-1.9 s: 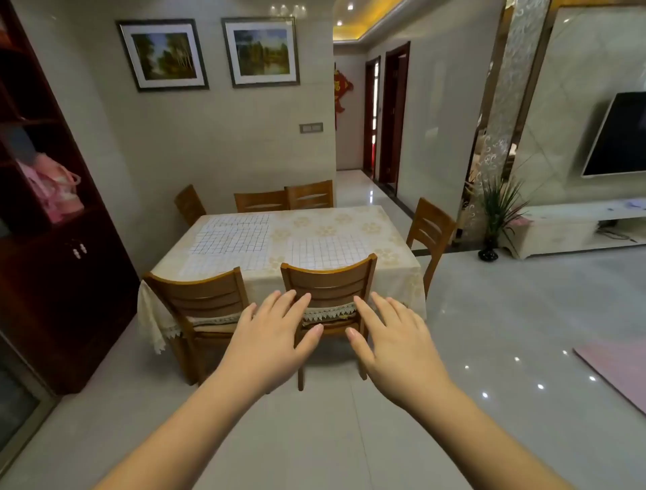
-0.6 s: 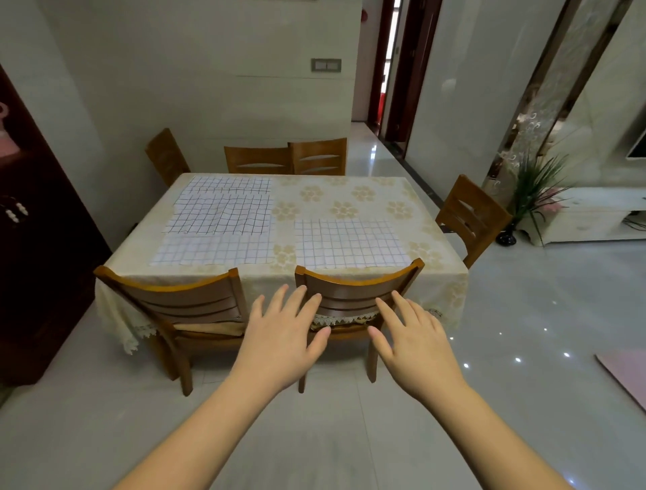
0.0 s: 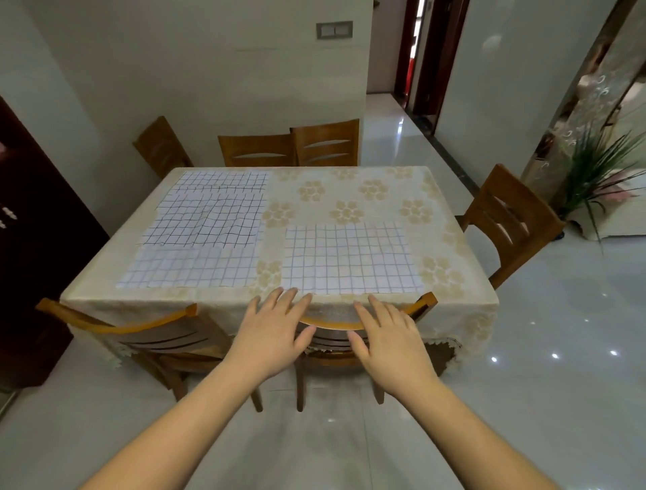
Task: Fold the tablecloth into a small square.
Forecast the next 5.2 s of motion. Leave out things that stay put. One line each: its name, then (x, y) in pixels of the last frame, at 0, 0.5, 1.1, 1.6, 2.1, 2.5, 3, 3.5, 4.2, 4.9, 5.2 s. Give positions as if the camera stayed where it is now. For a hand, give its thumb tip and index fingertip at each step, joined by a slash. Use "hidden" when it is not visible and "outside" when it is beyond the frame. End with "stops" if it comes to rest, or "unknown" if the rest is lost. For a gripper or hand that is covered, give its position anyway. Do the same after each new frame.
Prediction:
white cloth with black grid: (349, 257) (349, 257) (349, 257) (349, 257) (346, 260) (345, 252) (335, 234) (329, 255) (325, 249) (320, 244) (326, 240)
left hand: (314, 323)/(309, 290) (310, 266)/(305, 244) (291, 251)/(292, 234) (294, 279)/(294, 265) (296, 279)/(288, 266) (296, 243)/(296, 235) (266, 225)/(271, 208) (283, 231)/(284, 222) (275, 200)/(277, 203) (277, 213)/(273, 192) (283, 211)/(284, 202)
right hand: (351, 329)/(356, 298) (328, 273)/(336, 249) (305, 255)/(314, 240) (308, 268)/(311, 256) (314, 271)/(316, 258) (298, 271)/(310, 244) (312, 227)/(305, 220) (341, 219)/(341, 230) (345, 234)/(359, 245) (356, 221)/(365, 218) (367, 207)/(365, 203)

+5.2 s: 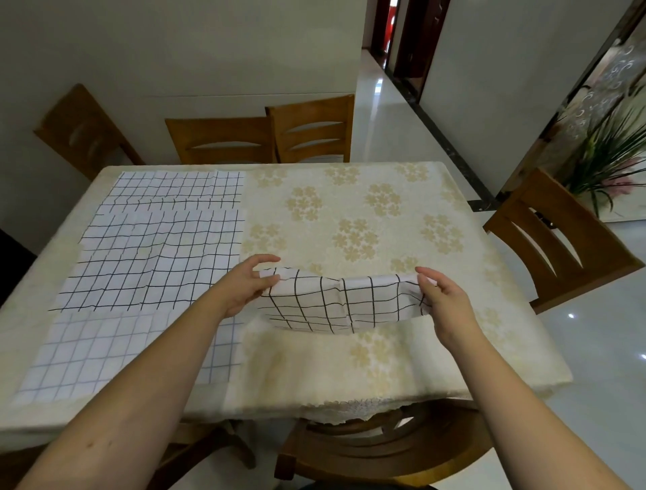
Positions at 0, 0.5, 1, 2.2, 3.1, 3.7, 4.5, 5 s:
white cloth with black grid: (341, 300) (345, 288) (342, 280) (344, 264) (334, 316) stops
left hand: (282, 279)/(282, 261) (271, 270)/(277, 248) (263, 252)/(261, 243) (263, 221)/(264, 216) (266, 341)/(257, 330) (264, 349)/(257, 344) (310, 334)/(310, 310) (316, 337)/(306, 301)
right hand: (418, 277)/(414, 270) (428, 267)/(429, 258) (431, 268)/(431, 258) (435, 237)/(428, 238) (400, 347)/(397, 345) (331, 364)/(333, 339) (333, 329)/(333, 313) (351, 306)/(357, 285)

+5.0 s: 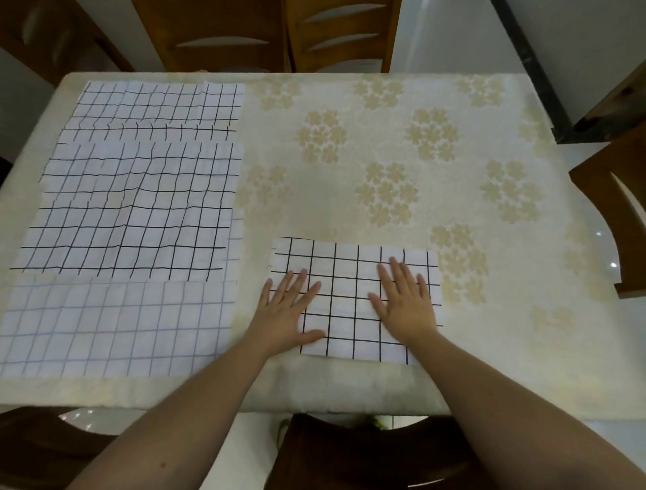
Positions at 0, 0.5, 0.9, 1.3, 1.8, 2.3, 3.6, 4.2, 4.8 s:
white cloth with black grid: (353, 299) (353, 299) (353, 299) (356, 298) (377, 312) (398, 300) stops
left hand: (323, 330)/(314, 280) (269, 323)/(268, 303) (260, 336)/(252, 346) (269, 339)/(268, 337) (350, 340)/(343, 343) (426, 363)/(422, 358) (387, 341)/(369, 296) (387, 350)/(370, 298) (371, 368)/(368, 350)
right hand: (373, 293)/(384, 263) (372, 346)/(382, 314) (342, 378)/(352, 343) (350, 383)/(355, 342) (369, 374)/(374, 336) (446, 336)/(434, 322) (422, 348)/(420, 326) (426, 336)/(430, 304) (409, 383)/(408, 363)

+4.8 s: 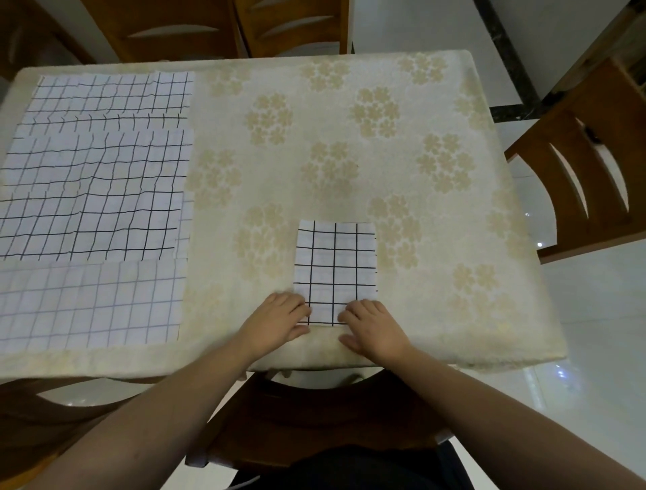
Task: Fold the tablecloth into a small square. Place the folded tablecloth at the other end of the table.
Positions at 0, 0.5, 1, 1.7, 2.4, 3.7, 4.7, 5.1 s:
white cloth with black grid: (335, 272) (335, 270) (340, 288) (342, 287) (343, 288) (359, 342) outside outside
left hand: (308, 328)/(306, 312) (299, 318)/(299, 317) (304, 319)/(304, 302) (302, 285)/(298, 275) (308, 290)/(302, 285) (302, 319)/(311, 329) outside outside
right hand: (343, 340)/(344, 322) (349, 334)/(349, 319) (362, 312)/(362, 303) (381, 287)/(386, 275) (373, 297)/(391, 278) (413, 356)/(397, 351) outside outside

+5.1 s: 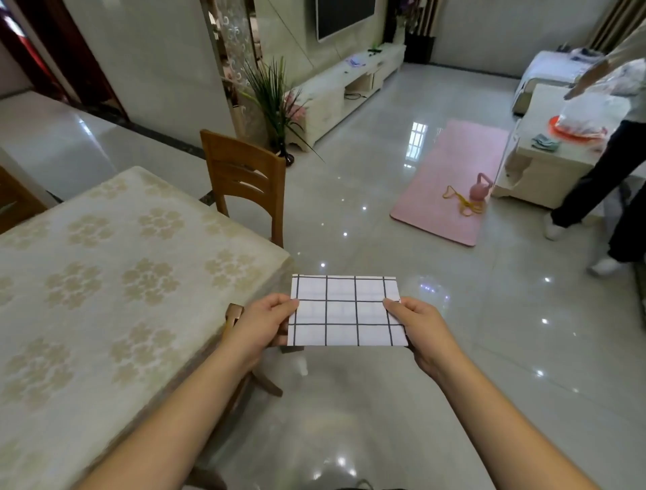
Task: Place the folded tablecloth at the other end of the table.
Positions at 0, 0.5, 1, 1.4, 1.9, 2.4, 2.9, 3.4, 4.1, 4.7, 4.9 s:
white cloth with black grid: (346, 310) (363, 282) (346, 230) (350, 206) (355, 171) (337, 143) (315, 114) (302, 99) (257, 94) (215, 93) (202, 93)
left hand: (297, 302)/(302, 309) (319, 274)/(320, 281) (310, 221)/(313, 229) (318, 200)/(319, 204) (326, 173)/(330, 176) (311, 144)/(314, 145) (292, 114)/(296, 116) (282, 102)/(284, 103) (241, 100)/(243, 101) (200, 99)/(203, 103) (188, 99)/(191, 103)
right hand: (384, 301)/(381, 310) (395, 272)/(392, 278) (377, 222)/(369, 225) (377, 198)/(371, 202) (376, 161)/(374, 162) (356, 136)/(354, 139) (333, 107)/(331, 109) (315, 92)/(313, 95) (267, 86)/(269, 91) (222, 83)/(222, 86) (207, 83)/(207, 87)

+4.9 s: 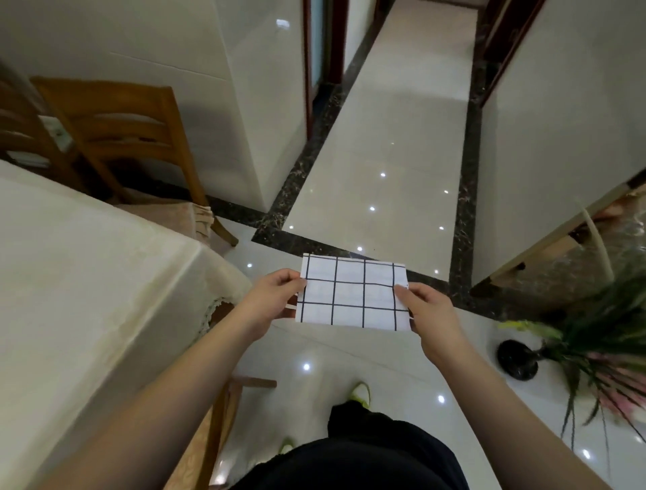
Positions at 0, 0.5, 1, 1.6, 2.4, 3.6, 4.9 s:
white cloth with black grid: (353, 292) (329, 226) (266, 182) (202, 162) (131, 202) (114, 246) (117, 246)
left hand: (305, 279)/(309, 286) (284, 228)/(289, 235) (227, 191)/(232, 193) (169, 181)/(172, 182) (120, 236)/(122, 236) (135, 270)/(138, 272) (123, 256)/(99, 282)
right hand: (397, 287)/(391, 290) (364, 212)/(359, 215) (296, 166)/(294, 171) (224, 144)/(223, 149) (129, 177)/(133, 184) (88, 237)/(91, 239) (94, 244)/(73, 261)

